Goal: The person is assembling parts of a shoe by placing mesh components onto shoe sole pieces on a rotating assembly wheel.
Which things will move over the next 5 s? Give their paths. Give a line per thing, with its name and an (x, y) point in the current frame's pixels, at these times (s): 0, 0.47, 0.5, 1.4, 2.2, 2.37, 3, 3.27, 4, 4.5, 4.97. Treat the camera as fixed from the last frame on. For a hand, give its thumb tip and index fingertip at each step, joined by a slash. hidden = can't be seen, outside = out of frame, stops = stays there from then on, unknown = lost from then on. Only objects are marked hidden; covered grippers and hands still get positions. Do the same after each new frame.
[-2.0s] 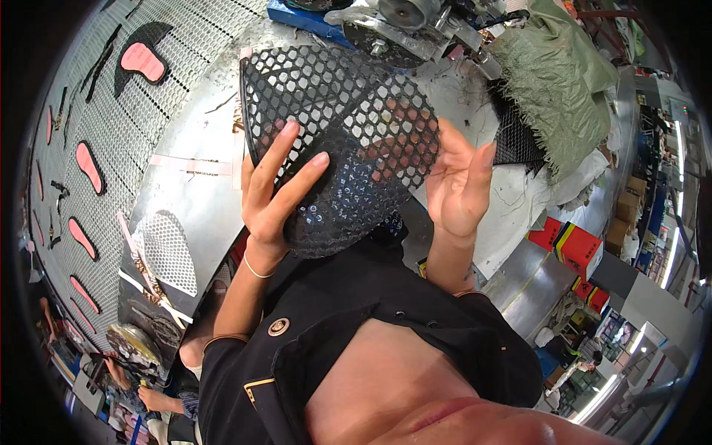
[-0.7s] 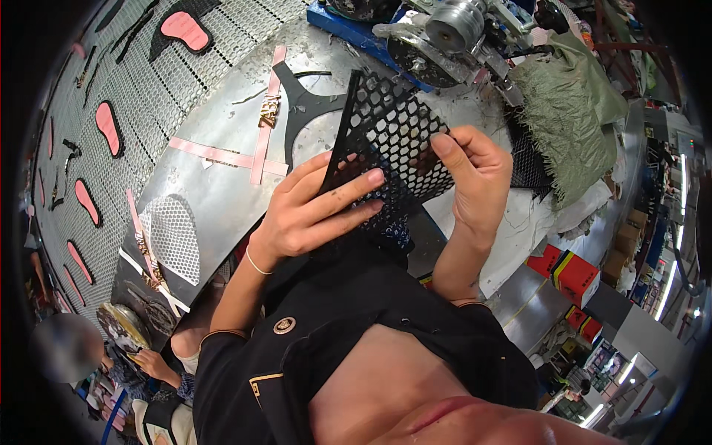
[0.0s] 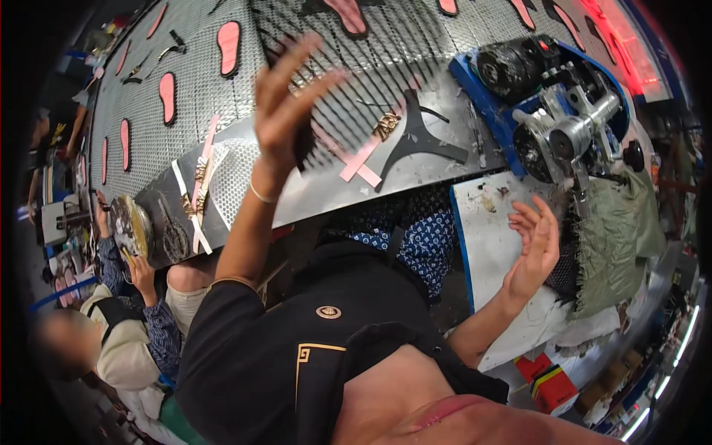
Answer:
black mesh shoe upper: (339, 78) (233, 45) (233, 44) (258, 36) (246, 15) (258, 35) (435, 74) (436, 74) (314, 55) (246, 57) (266, 74)
pink insole with black edge: (229, 48) (229, 48) (229, 48) (272, 33) (243, 12) (269, 36) (431, 97) (452, 123) (467, 170) (447, 171) (421, 163)
left hand: (321, 89)/(338, 74) (249, 55)/(229, 37) (248, 58)/(226, 42) (254, 51)/(262, 54) (242, 41)/(248, 42) (260, 48)/(268, 52) (402, 187)/(390, 120) (355, 146)/(396, 140) (269, 52)/(279, 50) (308, 60)/(306, 54) (251, 61)/(252, 44)
right hand: (546, 219)/(535, 198) (527, 221)/(527, 204) (528, 223)/(528, 207) (520, 222)/(531, 206) (505, 222)/(516, 207) (497, 220)/(507, 203) (425, 148)/(420, 123) (452, 173)/(438, 151) (470, 209)/(450, 175) (452, 197)/(440, 174) (423, 194)/(419, 175)

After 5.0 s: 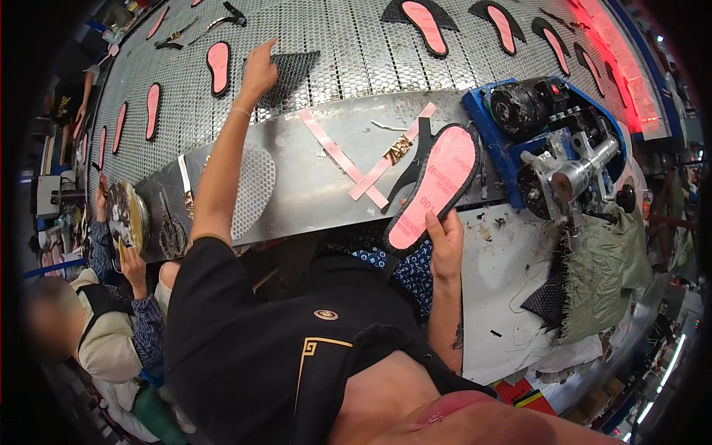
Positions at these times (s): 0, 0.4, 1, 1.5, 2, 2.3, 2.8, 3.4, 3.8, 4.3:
black mesh shoe upper: (285, 76) (290, 62) (339, 17) stops
pink insole with black edge: (434, 187) (440, 198) (453, 192) (399, 93) (336, 30) (384, 40) stops
black mesh shoe upper: hidden hidden hidden hidden hidden (547, 299) (553, 297) (501, 263) (520, 261) (495, 213)
left hand: (273, 60)/(276, 43) (280, 47)/(280, 38) (375, 83)/(372, 58) (410, 107)/(368, 62) (323, 29)/(319, 20) (405, 99)/(394, 61) (452, 234)/(476, 210) (516, 239)/(518, 250) (535, 214)/(536, 245) (483, 171)/(486, 194)
right hand: (429, 215)/(426, 196) (433, 227)/(432, 208) (442, 217)/(441, 206) (395, 202)/(434, 160) (499, 272)/(507, 259) (526, 305)/(541, 302) (537, 301)/(540, 301) (515, 289)/(516, 277) (537, 298)/(534, 287) (539, 228)/(531, 221)

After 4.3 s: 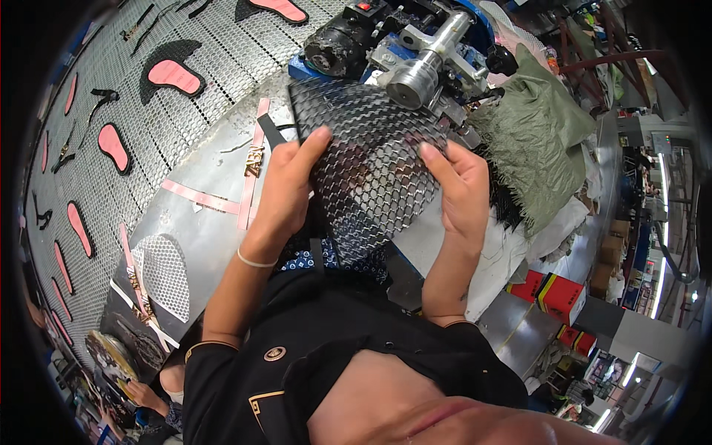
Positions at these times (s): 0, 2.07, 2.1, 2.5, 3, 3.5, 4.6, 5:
black mesh shoe upper: (365, 165) (327, 205) (323, 200) (110, 196) (107, 150) (130, 115) stops
pink insole with black edge: (115, 148) (115, 148) (115, 148) (115, 148) (115, 148) (138, 94) (135, 131) (148, 120)
left hand: (324, 133)/(347, 150) (298, 231)/(296, 200) (295, 231)/(290, 198) (122, 181)/(97, 159) (133, 145)/(109, 142) (145, 113)/(142, 118) (151, 154)/(129, 146) (192, 157)/(169, 132)
right hand: (427, 149)/(415, 147) (375, 206)/(366, 167) (374, 204)/(364, 166) (373, 189)/(365, 166) (380, 184)/(378, 167) (385, 186)/(383, 170) (435, 188)/(441, 176) (492, 209)/(500, 206)

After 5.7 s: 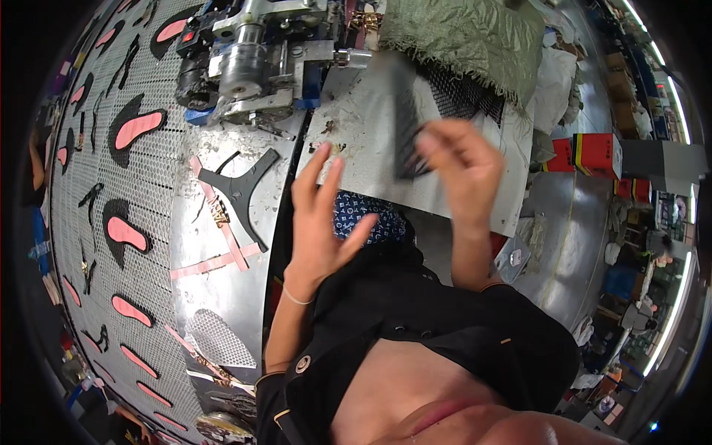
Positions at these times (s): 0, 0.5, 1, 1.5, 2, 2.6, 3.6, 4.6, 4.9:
black mesh shoe upper: (403, 120) (351, 175) (333, 161) (262, 181) (250, 182) (254, 232) (116, 336) (121, 266) (121, 266)
pink insole with black edge: (131, 310) (131, 310) (131, 310) (131, 310) (131, 310) (131, 310) (131, 310) (113, 255) (119, 295)
left hand: (353, 207)/(334, 158) (319, 158)/(340, 156) (271, 124)/(315, 135) (260, 209)/(292, 217) (272, 202)/(326, 196) (263, 253)/(246, 233) (124, 315)/(106, 317) (128, 272)/(124, 278) (132, 289)/(123, 310)
right hand: (426, 143)/(427, 128) (402, 157)/(396, 137) (389, 145)/(381, 123) (313, 130)/(309, 122) (327, 131)/(321, 132) (332, 172)/(278, 185) (319, 155)/(301, 160) (332, 157)/(323, 144) (331, 157)/(322, 144)

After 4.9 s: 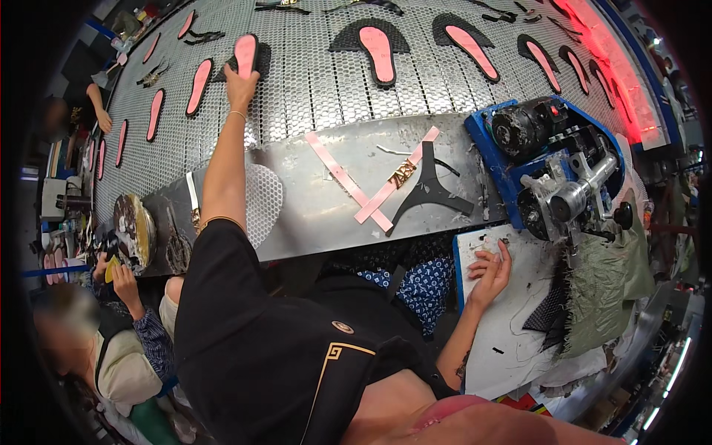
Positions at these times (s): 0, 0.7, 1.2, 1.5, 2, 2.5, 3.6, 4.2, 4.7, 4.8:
pink insole with black edge: (245, 56) (282, 55) (308, 73) stops
black mesh shoe upper: hidden hidden (549, 309) (552, 312) (498, 281) (515, 284) (472, 233) (477, 258) (467, 232) (460, 227)
left hand: (259, 71)/(228, 64) (281, 82)/(256, 63) (356, 124)/(339, 81) (409, 176)/(420, 142) (484, 276)/(504, 264) (523, 251)/(514, 279) (465, 265)/(472, 296) (467, 298)/(467, 320) (466, 267)/(474, 296) (459, 253)/(470, 284)
right hand: (496, 256)/(499, 242) (494, 258)/(499, 244) (534, 311)/(544, 313) (537, 313)/(538, 314) (523, 298)/(528, 288) (527, 321)/(529, 309) (539, 267)/(542, 258) (521, 299)/(536, 288) (526, 272)/(546, 259) (522, 262)/(542, 248)

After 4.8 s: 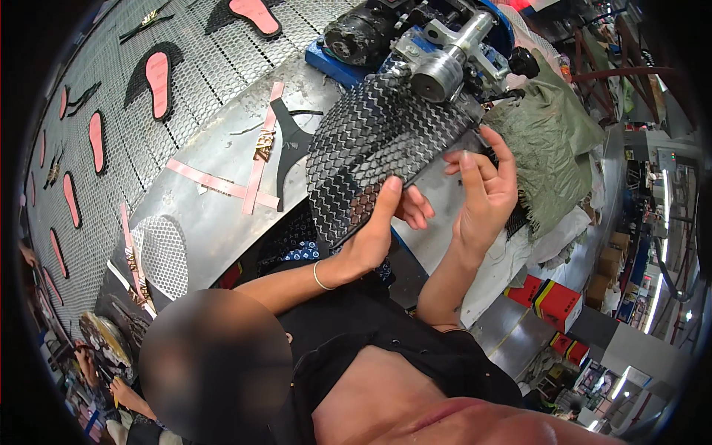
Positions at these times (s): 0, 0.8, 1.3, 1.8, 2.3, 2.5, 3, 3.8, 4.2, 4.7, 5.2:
black mesh shoe upper: (378, 150) (353, 201) (323, 190) (315, 193) (224, 166) (188, 173) (287, 154) (304, 183) (305, 200) (120, 100) (118, 105)
pink insole with black edge: (97, 141) (97, 141) (97, 141) (97, 141) (97, 141) (97, 141) (97, 141) (97, 141) (111, 116) (87, 185) (95, 155)
left hand: (391, 179)/(421, 205) (335, 216)/(347, 188) (323, 221)/(324, 194) (318, 225)/(319, 197) (257, 194)/(249, 165) (180, 169)/(159, 136) (271, 180)/(259, 140) (175, 114)/(175, 98) (129, 118)/(106, 126) (108, 204)/(82, 218) (116, 173)/(91, 182)
right hand: (467, 156)/(483, 133) (427, 219)/(381, 170) (447, 201)/(377, 172) (435, 203)/(376, 172) (400, 183)/(367, 165) (357, 185)/(333, 171) (344, 183)/(363, 149) (372, 164)/(330, 144) (391, 173)/(337, 151) (179, 40)/(128, 69) (213, 158)/(202, 168)

